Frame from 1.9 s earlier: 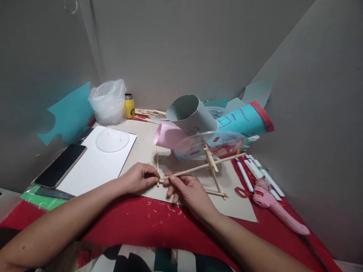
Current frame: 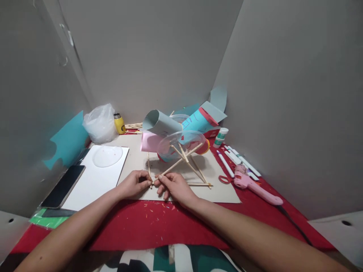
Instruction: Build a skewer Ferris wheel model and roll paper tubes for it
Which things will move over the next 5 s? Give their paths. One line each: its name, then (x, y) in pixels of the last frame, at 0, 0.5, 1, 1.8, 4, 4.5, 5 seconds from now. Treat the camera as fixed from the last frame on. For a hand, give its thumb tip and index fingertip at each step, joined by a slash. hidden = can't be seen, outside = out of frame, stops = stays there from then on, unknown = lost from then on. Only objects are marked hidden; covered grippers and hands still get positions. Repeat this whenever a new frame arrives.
pink hot glue gun: (254, 187) (254, 187) (254, 187) (254, 187) (251, 186) (230, 190) (198, 195)
red-handled scissors: (226, 180) (226, 180) (226, 180) (226, 180) (226, 180) (236, 181) (246, 183)
left hand: (152, 183)/(151, 187) (151, 179)/(152, 179) (148, 174)/(148, 178) (150, 172)/(147, 178) (144, 187)/(144, 191) (150, 181)/(150, 185) (151, 184)/(151, 189)
right hand: (155, 174)/(156, 184) (158, 175)/(158, 176) (162, 178)/(164, 174) (162, 183)/(168, 192) (257, 192)/(251, 190) unknown

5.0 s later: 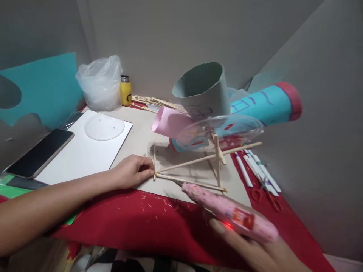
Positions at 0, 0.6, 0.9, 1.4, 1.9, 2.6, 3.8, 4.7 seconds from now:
pink hot glue gun: (233, 213) (186, 182) (188, 182) (192, 183) (191, 182) (189, 182) (249, 241) (270, 204)
right hand: (208, 220)/(191, 191) (177, 191)/(165, 176) (179, 190)/(166, 176) (183, 192)/(168, 177) (182, 192)/(169, 175) (180, 191)/(167, 177) (242, 251)/(223, 233) (170, 172)/(172, 165)

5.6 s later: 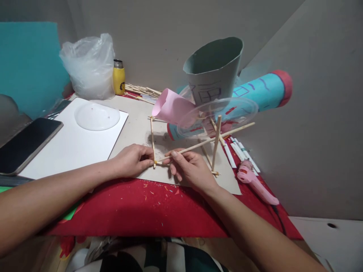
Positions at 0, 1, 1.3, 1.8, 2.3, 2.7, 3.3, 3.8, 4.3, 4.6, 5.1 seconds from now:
skewer Ferris wheel model with paper tubes: (209, 116) (208, 118) (209, 118) (206, 117) (204, 117) (205, 117) (202, 117) (201, 115) (202, 114) (202, 117) (203, 114)
left hand: (152, 163)/(150, 168) (152, 163)/(151, 166) (153, 163)/(152, 165) (155, 162)/(152, 164) (155, 162)/(152, 165) (157, 162)/(155, 162) (162, 161)/(159, 161) (161, 161)/(155, 161) (165, 162)/(155, 163) (167, 156)/(158, 163) (164, 161)/(156, 164)
right hand: (170, 151)/(165, 159) (170, 154)/(164, 153) (171, 154)/(164, 154) (171, 150)/(166, 161) (171, 149)/(162, 158) (172, 148)/(161, 160) (168, 150)/(164, 158) (166, 153)/(163, 155) (168, 153)/(164, 155) (169, 154)/(166, 157) (172, 160)/(171, 168)

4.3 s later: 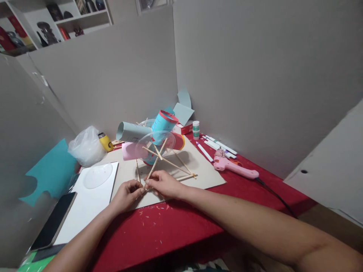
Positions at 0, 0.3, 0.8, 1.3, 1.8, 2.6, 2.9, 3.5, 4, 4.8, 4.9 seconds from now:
skewer Ferris wheel model with paper tubes: (155, 146) (155, 148) (155, 146) (156, 148) (156, 147) (153, 146) (152, 146) (148, 139) (135, 123) stops
left hand: (147, 189)/(144, 193) (145, 184)/(146, 192) (146, 189)/(145, 193) (145, 190)/(144, 195) (145, 191)/(144, 195) (143, 190)/(143, 195) (143, 190)/(142, 195) (137, 185)/(136, 189) (126, 165)/(123, 170) (125, 152)/(122, 157) (125, 152)/(122, 157)
right hand: (146, 181)/(144, 184) (146, 182)/(144, 185) (150, 185)/(150, 191) (191, 161)/(192, 168) (186, 167)/(186, 169) (183, 164)/(182, 166) (183, 163)/(181, 166) (179, 159)/(177, 160) (161, 145)/(165, 146) (153, 139)/(155, 137) (153, 139)/(155, 137)

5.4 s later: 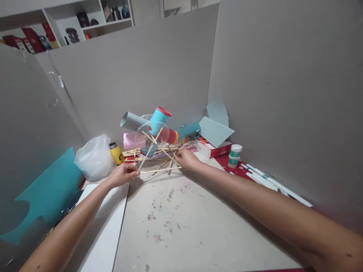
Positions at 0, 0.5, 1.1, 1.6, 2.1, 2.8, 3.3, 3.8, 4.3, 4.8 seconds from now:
skewer Ferris wheel model with paper tubes: (153, 138) (155, 137) (155, 138) (154, 143) (154, 146) (151, 150) stops
pink hot glue gun: hidden hidden hidden hidden hidden hidden (325, 249) (335, 255) (320, 246) (283, 212)
left hand: (142, 174)/(136, 178) (144, 173)/(139, 177) (142, 174)/(136, 178) (142, 174)/(138, 177) (142, 177)/(139, 180) (124, 171)/(121, 178) (106, 204)/(108, 198) unknown

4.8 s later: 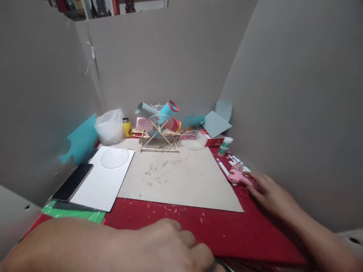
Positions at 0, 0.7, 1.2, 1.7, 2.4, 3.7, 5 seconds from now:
gray-green rectangular paper sheet: (216, 125) (216, 125) (215, 123) (232, 120) (215, 125) (174, 167) (175, 170)
gray-green paper offcut with curved edge: (223, 110) (223, 110) (223, 108) (247, 98) hidden (221, 123) (221, 123)
right hand: (249, 183)/(243, 176) (231, 129)/(238, 121) (224, 119)/(229, 117) (257, 120)/(255, 117) (242, 129)/(238, 120) (184, 169)/(187, 181) (192, 165)/(186, 154)

